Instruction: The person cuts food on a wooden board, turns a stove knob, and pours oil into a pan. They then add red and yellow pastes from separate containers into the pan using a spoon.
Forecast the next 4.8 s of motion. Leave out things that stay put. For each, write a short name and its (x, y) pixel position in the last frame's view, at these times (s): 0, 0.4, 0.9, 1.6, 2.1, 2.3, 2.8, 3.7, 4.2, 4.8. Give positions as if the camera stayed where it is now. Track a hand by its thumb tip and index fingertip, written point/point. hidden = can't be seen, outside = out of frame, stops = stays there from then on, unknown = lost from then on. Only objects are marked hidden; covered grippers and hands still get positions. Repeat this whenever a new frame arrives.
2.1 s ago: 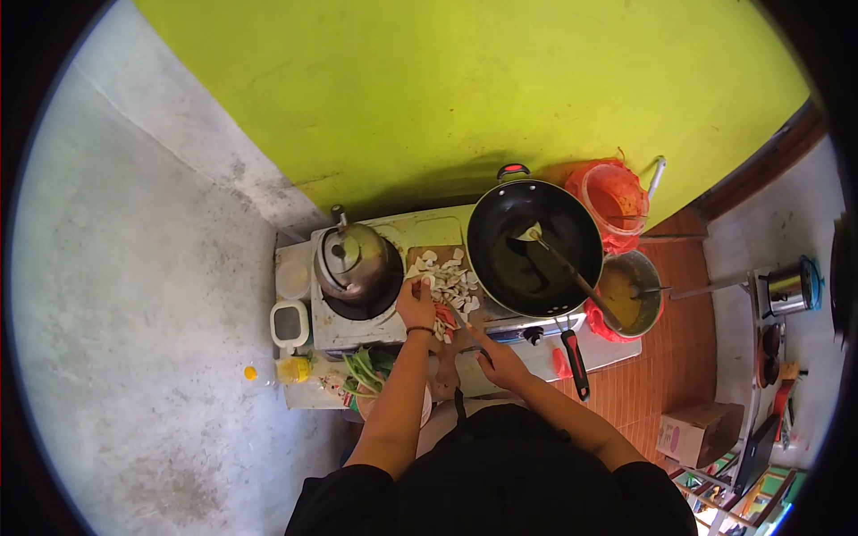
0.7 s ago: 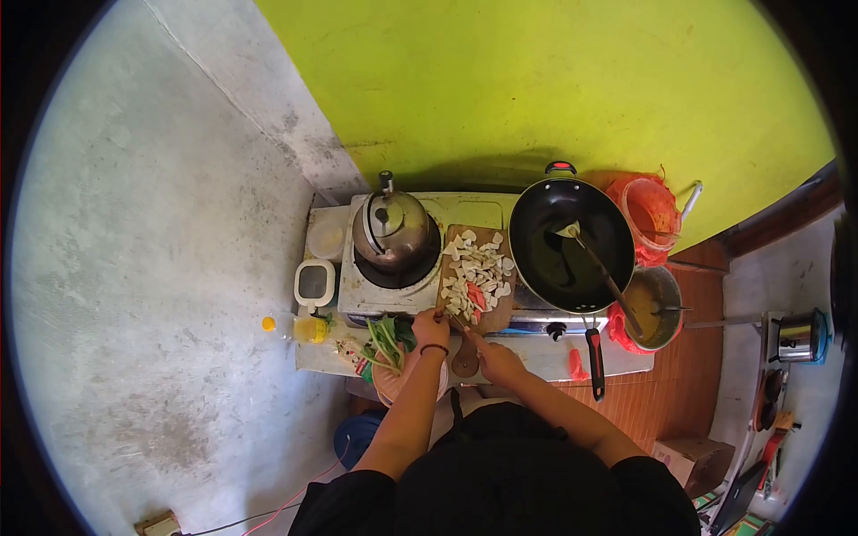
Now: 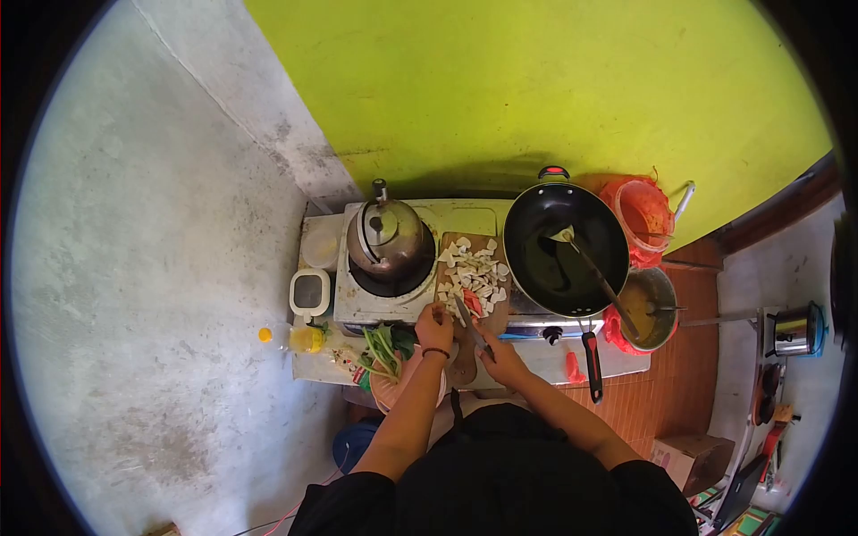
kitchen knife with wooden handle: (469, 323) (484, 317) (488, 312) (455, 333) (453, 332) (453, 333) (454, 330) (503, 316) (504, 305) (500, 295)
wooden cutting board: (473, 288) (473, 288) (473, 288) (473, 288) (473, 288) (473, 288) (473, 288) (471, 287) (471, 282) (470, 270)
left hand: (445, 312)/(441, 304) (445, 274)/(443, 257) (455, 273)/(451, 261) (426, 301)/(421, 298) (434, 323)/(432, 317) (435, 324)/(432, 318) (438, 321)/(435, 311) (477, 348)/(447, 304) (482, 339)/(449, 294) (480, 325)/(446, 281)
right hand: (479, 354)/(477, 322) (493, 347)/(494, 314) (497, 344)/(499, 311) (474, 362)/(462, 332) (470, 365)/(460, 335) (470, 365)/(458, 335) (473, 358)/(464, 327) (502, 344)/(504, 313) (510, 342)/(509, 307) (509, 339)/(508, 307)

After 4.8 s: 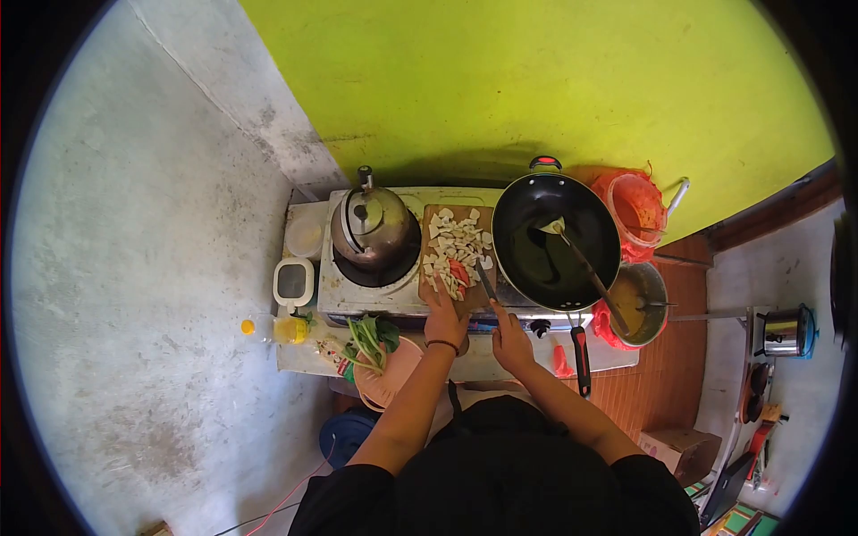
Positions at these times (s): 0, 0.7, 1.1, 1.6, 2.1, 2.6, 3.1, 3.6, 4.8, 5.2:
kitchen knife with wooden handle: (488, 287) (461, 266) (458, 252) (461, 256) (466, 266) stops
left hand: (466, 317)/(432, 272) (446, 310)/(431, 291) (437, 330)/(421, 308) (440, 321)/(438, 313) (475, 337)/(457, 313) (493, 366)/(485, 349) (476, 386)/(471, 370) (520, 360)/(515, 345) (518, 366)/(514, 352) (520, 359)/(516, 345)
right hand: (496, 332)/(496, 300) (471, 303)/(471, 280) (463, 290)/(463, 267) (470, 300)/(468, 271) (485, 332)/(495, 305) (511, 370)/(519, 360) (540, 335)/(549, 334) (538, 333)/(543, 334) (537, 332)/(545, 328) (543, 334)/(548, 329)

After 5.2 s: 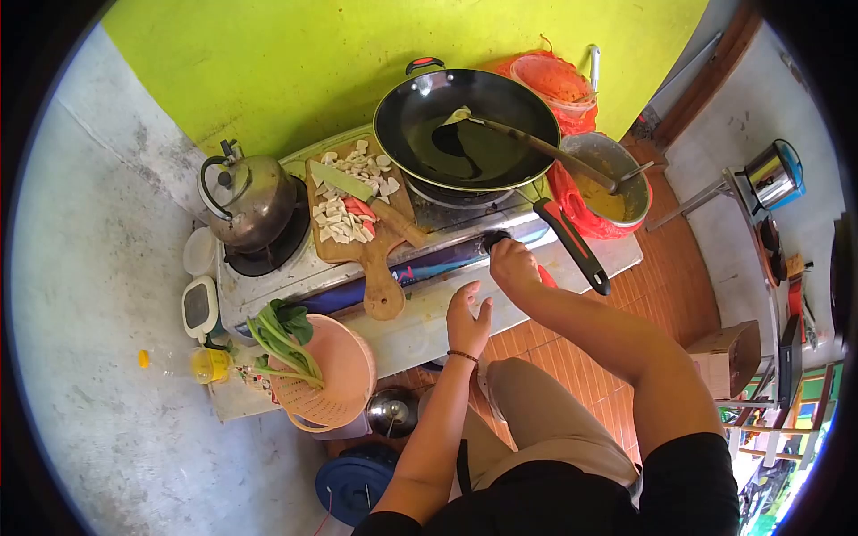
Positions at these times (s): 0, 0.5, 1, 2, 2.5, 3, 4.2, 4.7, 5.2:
oil bottle with yellow cap: (188, 363) (188, 363) (188, 363) (188, 363) (188, 363) (188, 363) (188, 363) (193, 372) (157, 392)
left hand: (491, 299)/(477, 283) (484, 307)/(472, 292) (484, 309)/(469, 293) (487, 305)/(491, 274) (554, 204)/(519, 165) (531, 168)/(527, 186) (166, 392)/(157, 399) (185, 374)/(158, 383) (137, 386)/(105, 387)
right hand: (508, 257)/(512, 248) (506, 261)/(509, 250) (509, 260)/(511, 252) (463, 337)/(439, 268) (605, 111)/(539, 119) (546, 156)/(531, 155) (149, 384)/(137, 367) (155, 378)/(142, 361) (101, 409)/(93, 377)

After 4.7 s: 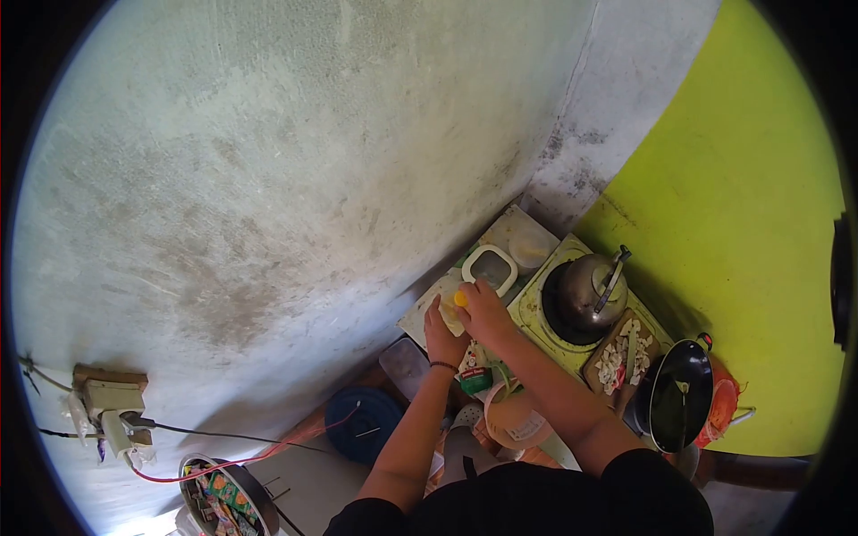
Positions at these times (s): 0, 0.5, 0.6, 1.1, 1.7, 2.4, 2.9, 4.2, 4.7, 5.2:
oil bottle with yellow cap: (454, 311) (471, 338) (488, 345) (587, 381) (661, 468) (675, 473) (667, 469) (666, 446) (666, 456) (669, 463)
left hand: (470, 325)/(439, 297) (494, 348)/(467, 312) (512, 361)/(489, 322) (612, 410)/(614, 364) (669, 501)/(691, 465) (686, 505)/(709, 478) (685, 499)/(704, 474) (680, 483)/(704, 462) (697, 473)/(708, 444) (703, 442)/(701, 431)
right hand: (459, 310)/(464, 289) (488, 358)/(502, 330) (509, 370)/(525, 341) (621, 408)/(644, 392) (695, 503)/(708, 492) (712, 506)/(715, 498) (708, 502)/(713, 491) (692, 493)/(699, 482) (688, 486)/(712, 459) (677, 485)/(702, 461)

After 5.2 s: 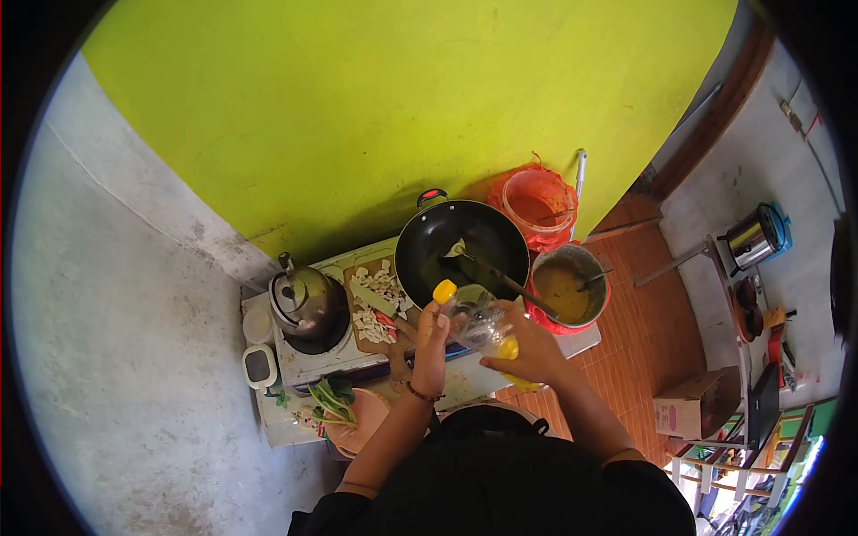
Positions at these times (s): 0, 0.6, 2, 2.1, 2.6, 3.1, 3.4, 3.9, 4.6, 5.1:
oil bottle with yellow cap: (491, 332) (532, 292) (549, 278) (547, 275) (516, 259) (488, 222) (516, 207) (544, 231) (504, 252) (515, 251)
left hand: (442, 314)/(447, 298) (415, 324)/(426, 320) (413, 325)/(425, 321) (413, 325)/(424, 323) (414, 326)/(424, 323) (417, 318)/(429, 317) (416, 318)/(428, 317) (423, 319)/(435, 317) (413, 324)/(426, 323) (415, 323)/(428, 322)
right hand: (485, 364)/(497, 307) (533, 314)/(532, 269) (532, 297)/(532, 261) (530, 292)/(528, 259) (505, 269)/(496, 256) (478, 234)/(466, 216) (498, 207)/(496, 199) (533, 235)/(527, 223) (488, 259)/(483, 252) (501, 262)/(494, 252)

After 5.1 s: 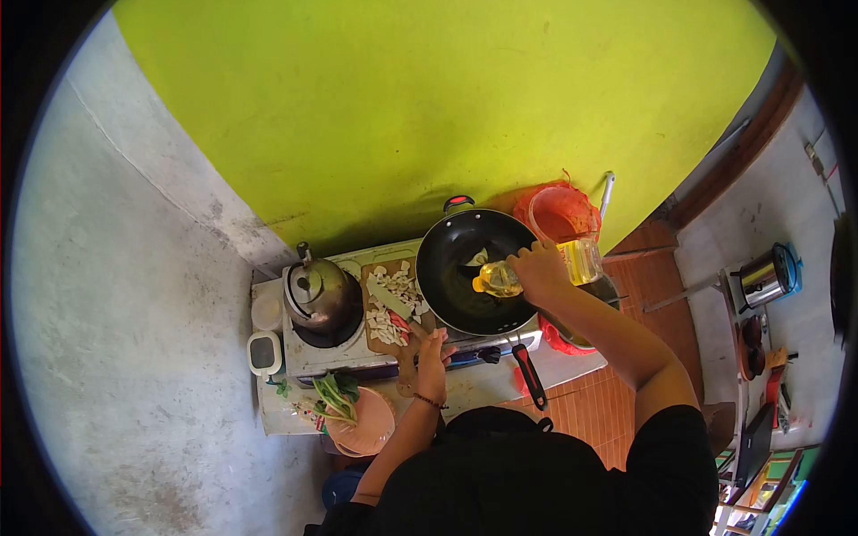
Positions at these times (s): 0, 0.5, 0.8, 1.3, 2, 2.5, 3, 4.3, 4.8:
oil bottle with yellow cap: (540, 269) (543, 265) (549, 267) (541, 267) (518, 242) (561, 246) (546, 247) (538, 257) (542, 266)
right hand: (525, 279)/(519, 267) (531, 272)/(526, 260) (535, 278)/(530, 260) (530, 275)/(527, 263) (497, 248)/(497, 244) (546, 250)/(545, 244) (537, 256)/(534, 244) (530, 267)/(524, 250) (531, 278)/(527, 264)

